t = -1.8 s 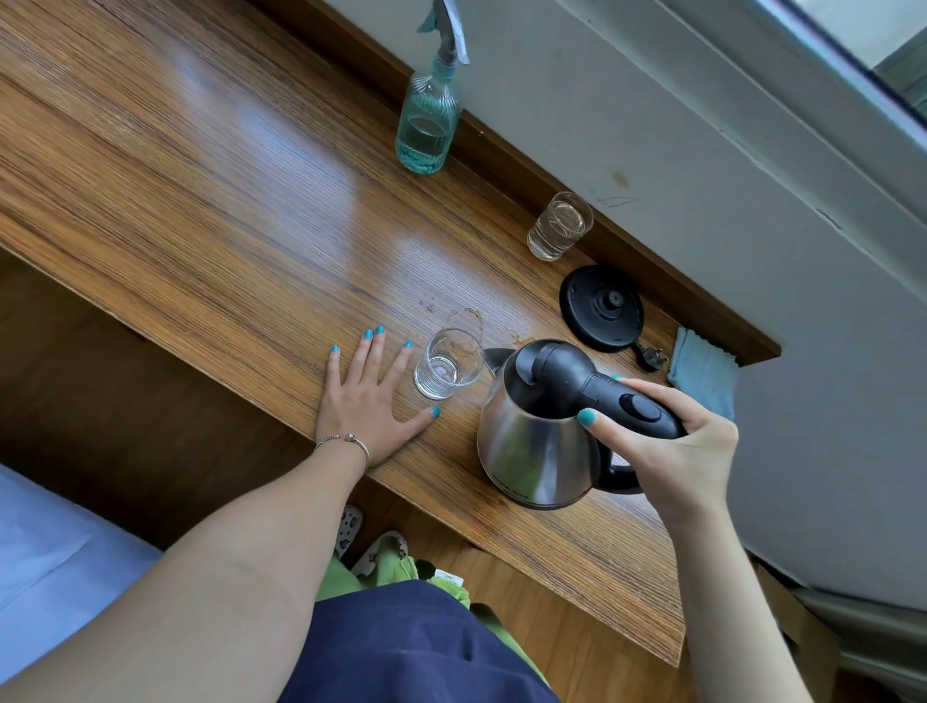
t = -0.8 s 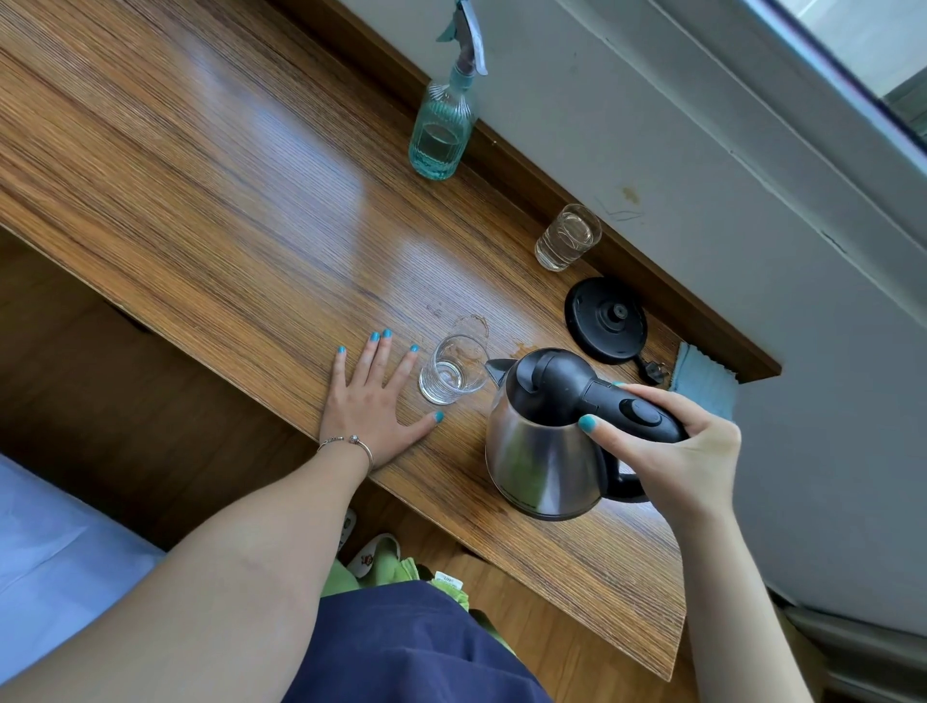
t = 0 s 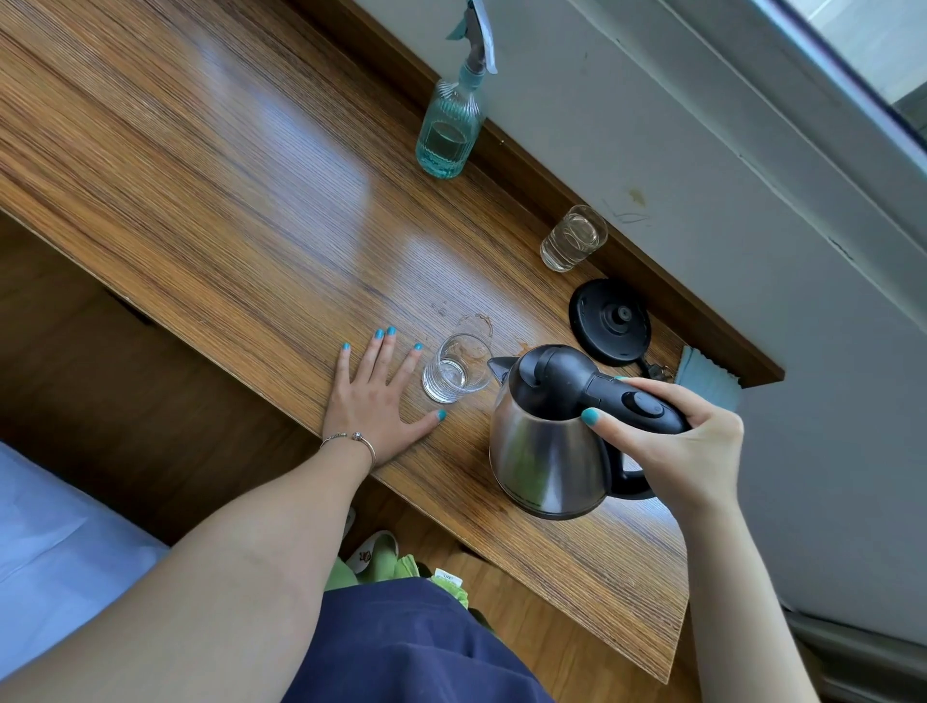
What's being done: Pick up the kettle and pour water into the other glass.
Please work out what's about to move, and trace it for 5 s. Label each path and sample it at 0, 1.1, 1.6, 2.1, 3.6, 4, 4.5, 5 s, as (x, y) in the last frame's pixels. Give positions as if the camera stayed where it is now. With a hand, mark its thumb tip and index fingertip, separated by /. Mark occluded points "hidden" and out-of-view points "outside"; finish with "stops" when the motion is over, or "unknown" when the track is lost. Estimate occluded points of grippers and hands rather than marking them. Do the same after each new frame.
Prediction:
right hand: (585, 421)/(614, 385) (581, 413)/(610, 376) (580, 411)/(608, 376) (579, 411)/(607, 378) (573, 406)/(599, 374) (573, 406)/(597, 375) (575, 407)/(605, 376) (578, 408)/(606, 378)

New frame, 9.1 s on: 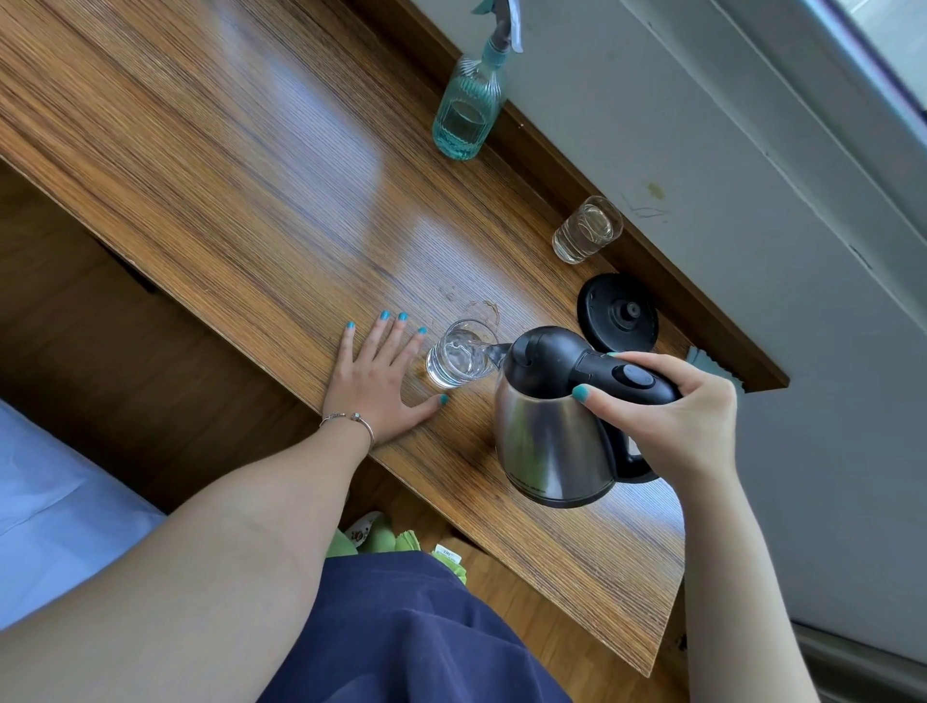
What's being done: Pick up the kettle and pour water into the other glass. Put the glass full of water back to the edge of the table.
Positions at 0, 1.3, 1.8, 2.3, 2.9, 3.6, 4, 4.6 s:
steel electric kettle with black handle: (558, 416) (557, 417) (557, 417) (556, 415) (566, 399) (566, 391) stops
left hand: (442, 392)/(417, 323) (443, 391)/(417, 323) (442, 390)/(417, 322) (443, 391)/(418, 326) (441, 392)/(418, 325) (437, 396)/(417, 330) (392, 380)/(423, 331) (415, 310)/(456, 273)
right hand: (578, 397)/(608, 366) (578, 397)/(608, 365) (575, 397)/(606, 363) (591, 410)/(633, 383) (617, 438)/(654, 412) (589, 448)/(658, 445) (501, 432)/(562, 476) (428, 332)/(494, 373)

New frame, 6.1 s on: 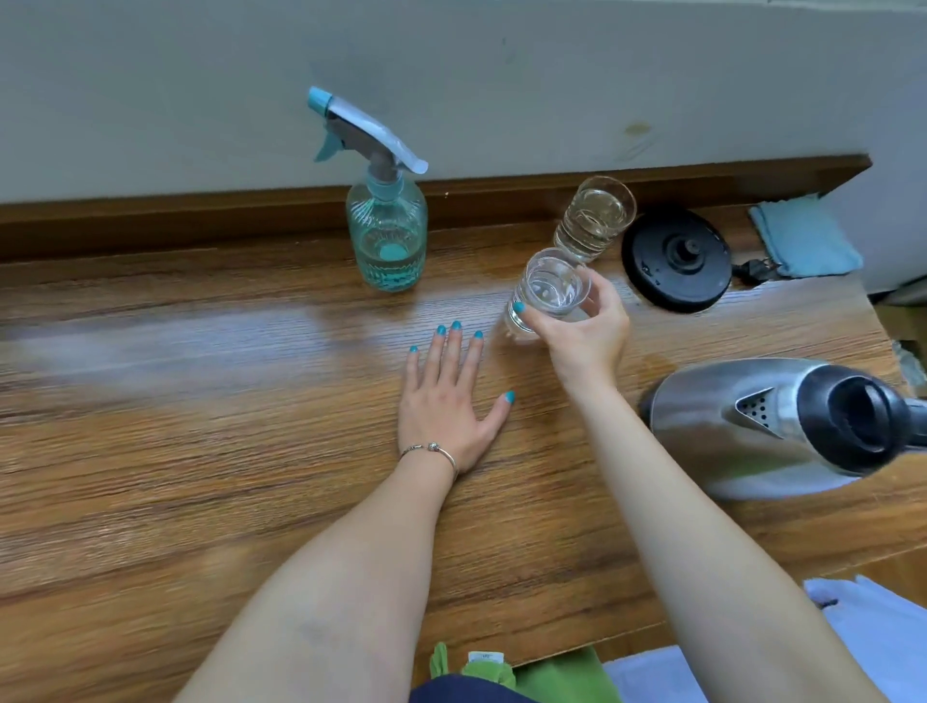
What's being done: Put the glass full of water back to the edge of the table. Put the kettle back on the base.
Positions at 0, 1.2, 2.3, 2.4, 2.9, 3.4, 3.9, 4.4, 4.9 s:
steel electric kettle with black handle: (775, 425) (775, 425) (775, 425) (775, 425) (776, 434) (757, 417) (811, 337) (800, 202) (770, 201)
clear drinking glass: (547, 291) (523, 223) stops
left hand: (505, 390)/(472, 332) (503, 389)/(471, 331) (536, 417)/(494, 368) (589, 445)/(553, 390) (685, 475)/(680, 413) (846, 473)/(718, 382) (887, 382)/(819, 266) (880, 218)/(839, 105) (843, 204)/(778, 115)
right hand: (518, 306)/(571, 269) (495, 241)/(545, 203) (798, 517)/(862, 464) (884, 498)/outside (878, 459)/(911, 400) (854, 446)/(910, 403) (907, 358)/outside (890, 195)/outside (859, 182)/(894, 127)

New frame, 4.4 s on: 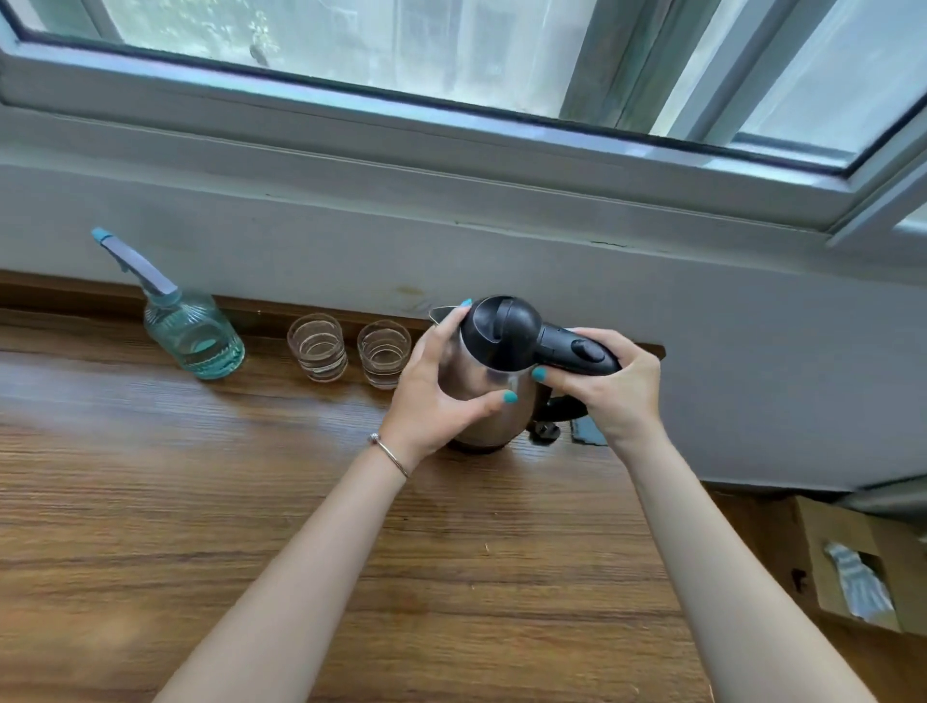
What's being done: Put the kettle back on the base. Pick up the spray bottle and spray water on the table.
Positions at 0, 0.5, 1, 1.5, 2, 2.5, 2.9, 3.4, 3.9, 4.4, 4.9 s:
teal spray bottle: (193, 332) (193, 332) (193, 332) (193, 332) (193, 332) (193, 332) (193, 332) (193, 326) (183, 336) (180, 478) outside
left hand: (513, 396)/(470, 302) (514, 380)/(470, 301) (500, 383)/(456, 303) (504, 395)/(462, 314) (508, 400)/(466, 316) (457, 458)/(443, 391) (226, 454)/(215, 405) (157, 431)/(159, 383) (159, 428)/(157, 380) (152, 467)/(156, 414) (118, 641)/(135, 564)
right hand: (535, 379)/(561, 340) (534, 364)/(559, 326) (521, 367)/(543, 327) (523, 372)/(544, 333) (527, 375)/(547, 338) (490, 467)/(549, 422) (259, 465)/(295, 432) (147, 344)/(224, 281) (150, 303)/(150, 260) (166, 444)/(155, 393) outside

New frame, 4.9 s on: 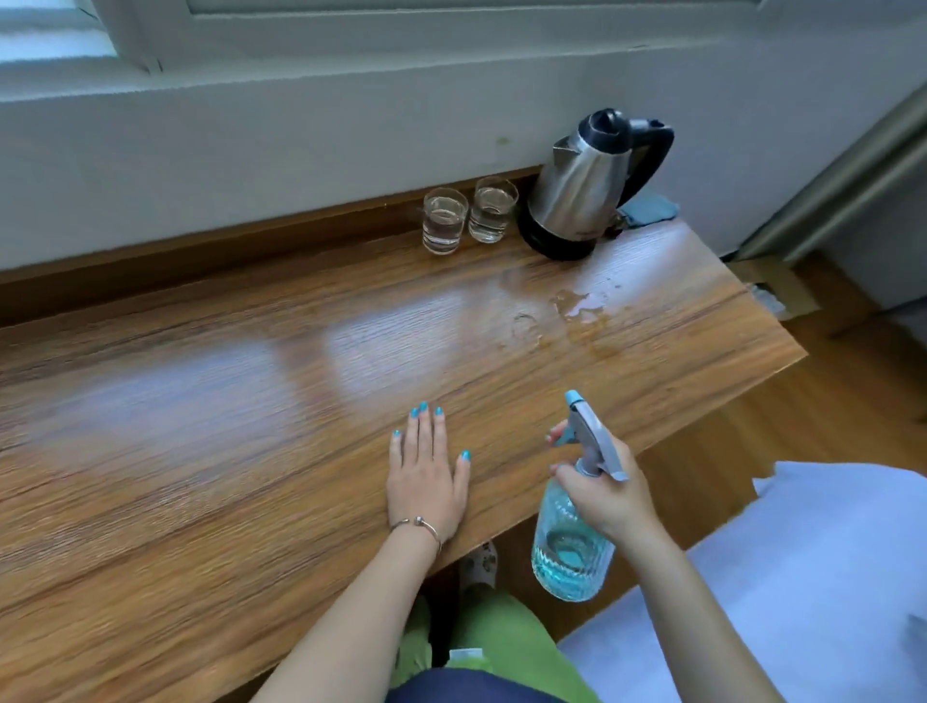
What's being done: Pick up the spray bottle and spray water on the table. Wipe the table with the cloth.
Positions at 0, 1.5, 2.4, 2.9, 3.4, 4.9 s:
teal spray bottle: (574, 528) (591, 535) (417, 256) (374, 229) (374, 224) (464, 202)
left hand: (461, 450)/(431, 407) (464, 453)/(436, 406) (375, 336)/(340, 309) (373, 331)/(337, 306) (373, 333)/(337, 308) (685, 279)/(655, 247)
right hand: (560, 467)/(552, 442) (586, 470)/(583, 447) (400, 228)/(385, 196) (344, 213)/(338, 171) (369, 258)/(391, 197) (639, 229)/(630, 205)

